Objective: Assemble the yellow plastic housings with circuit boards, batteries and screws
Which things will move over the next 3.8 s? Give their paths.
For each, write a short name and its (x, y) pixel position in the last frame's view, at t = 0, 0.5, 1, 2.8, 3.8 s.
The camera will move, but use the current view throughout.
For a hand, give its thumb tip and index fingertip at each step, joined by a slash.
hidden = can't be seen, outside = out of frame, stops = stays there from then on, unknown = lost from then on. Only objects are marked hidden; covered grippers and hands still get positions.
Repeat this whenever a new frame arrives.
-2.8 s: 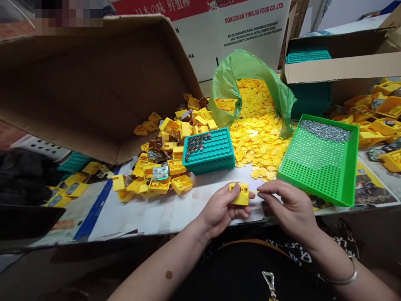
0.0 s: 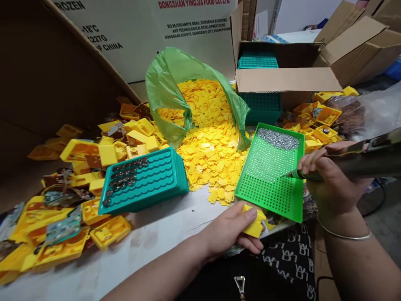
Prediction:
electric screwdriver: (357, 161) (353, 166) (347, 216) hidden hidden
yellow plastic housing: (63, 247) (63, 247) (63, 247) (36, 257) (181, 235)
small green and brown circuit board: (64, 227) (64, 227) (64, 227) (64, 227) (148, 236)
left hand: (257, 209)/(257, 217) (256, 208)/(257, 217) (254, 205)/(256, 213) (37, 281)/outside outside
right hand: (316, 158)/(330, 150) (311, 157)/(323, 151) (336, 289)/(348, 260) unknown

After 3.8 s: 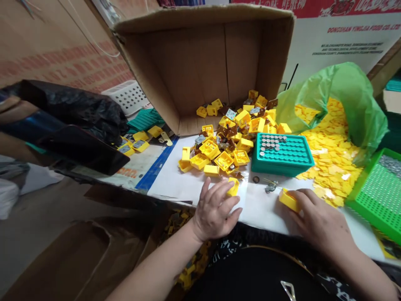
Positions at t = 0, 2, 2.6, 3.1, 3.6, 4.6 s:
yellow plastic housing: (232, 186) hidden (237, 184) (233, 210) (230, 210) (290, 215)
small green and brown circuit board: hidden hidden hidden (239, 191) (241, 198) (297, 190)

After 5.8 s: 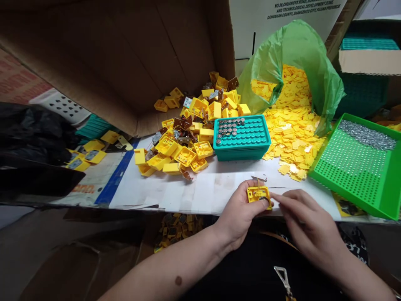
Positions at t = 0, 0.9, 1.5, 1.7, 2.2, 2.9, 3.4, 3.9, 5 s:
small green and brown circuit board: (259, 179) (274, 197) (264, 200) (260, 202) (255, 207) (258, 205) (259, 208) (255, 200) (257, 202)
left hand: (272, 205)/(264, 186) (264, 207)/(262, 184) (263, 215)/(264, 187) (263, 214)/(264, 188) (261, 224)/(266, 188) (260, 224)/(267, 189) (260, 231)/(272, 193) (256, 191)/(262, 184) (267, 216)/(268, 187)
right hand: (286, 208)/(273, 195) (284, 204)/(274, 198) (275, 209)/(265, 191) (275, 210)/(257, 195) (271, 211)/(255, 198) (273, 210)/(259, 203) (273, 220)/(258, 210) (267, 206)/(260, 191) (273, 211)/(261, 198)

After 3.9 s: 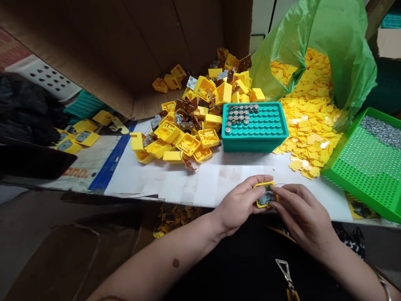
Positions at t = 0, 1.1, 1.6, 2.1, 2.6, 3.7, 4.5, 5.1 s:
small green and brown circuit board: (265, 197) (267, 200) (274, 215) (277, 203) (271, 198) (263, 197) (263, 195) (266, 195)
left hand: (268, 188)/(273, 180) (277, 215)/(278, 183) (273, 208)/(275, 180) (275, 211)/(277, 183) (274, 207)/(277, 183) (267, 196)/(275, 183) (272, 191)/(273, 184) (274, 198)/(274, 184)
right hand: (278, 205)/(272, 188) (284, 210)/(272, 195) (292, 222)/(279, 220) (290, 207)/(277, 194) (285, 205)/(270, 188) (276, 201)/(269, 189) (277, 201)/(269, 189) (277, 205)/(271, 188)

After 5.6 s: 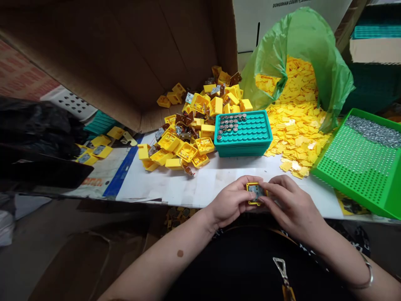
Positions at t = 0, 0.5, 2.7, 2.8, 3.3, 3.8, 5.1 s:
yellow plastic housing: (254, 193) (252, 194) (329, 198) (328, 197) (328, 198) (329, 197) (332, 200)
small green and brown circuit board: (254, 193) (252, 194) (329, 198) (329, 198) (328, 198) (330, 197) (332, 201)
left hand: (259, 196)/(262, 183) (258, 194)/(261, 184) (334, 200)/(333, 192) (332, 199)/(333, 192) (331, 199)/(332, 193) (336, 199)/(336, 191) (339, 206)/(343, 194)
right hand: (265, 198)/(258, 183) (262, 200)/(257, 186) outside outside outside unknown

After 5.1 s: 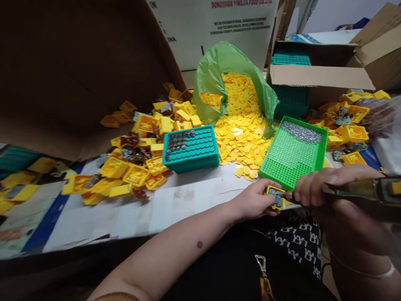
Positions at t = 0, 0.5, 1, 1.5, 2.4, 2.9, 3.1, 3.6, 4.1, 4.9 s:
yellow plastic housing: (275, 197) (237, 203) (199, 201) (184, 197) (171, 188) (186, 187) (189, 190) (190, 188) (190, 197) (188, 188)
small green and brown circuit board: (275, 198) (237, 203) (198, 201) (181, 199) hidden hidden hidden hidden hidden hidden
silver button batteries: hidden hidden (129, 167) (155, 156) (170, 155) (178, 179) (180, 185) (180, 183) (173, 193) (176, 184)
left hand: (278, 202)/(283, 190) (238, 207)/(246, 195) (205, 212)/(203, 192) (186, 208)/(193, 183) (161, 186)/(176, 175) (180, 185)/(190, 175) (185, 188)/(194, 176) (185, 186)/(194, 174) (181, 191)/(199, 180) (183, 184)/(195, 175)

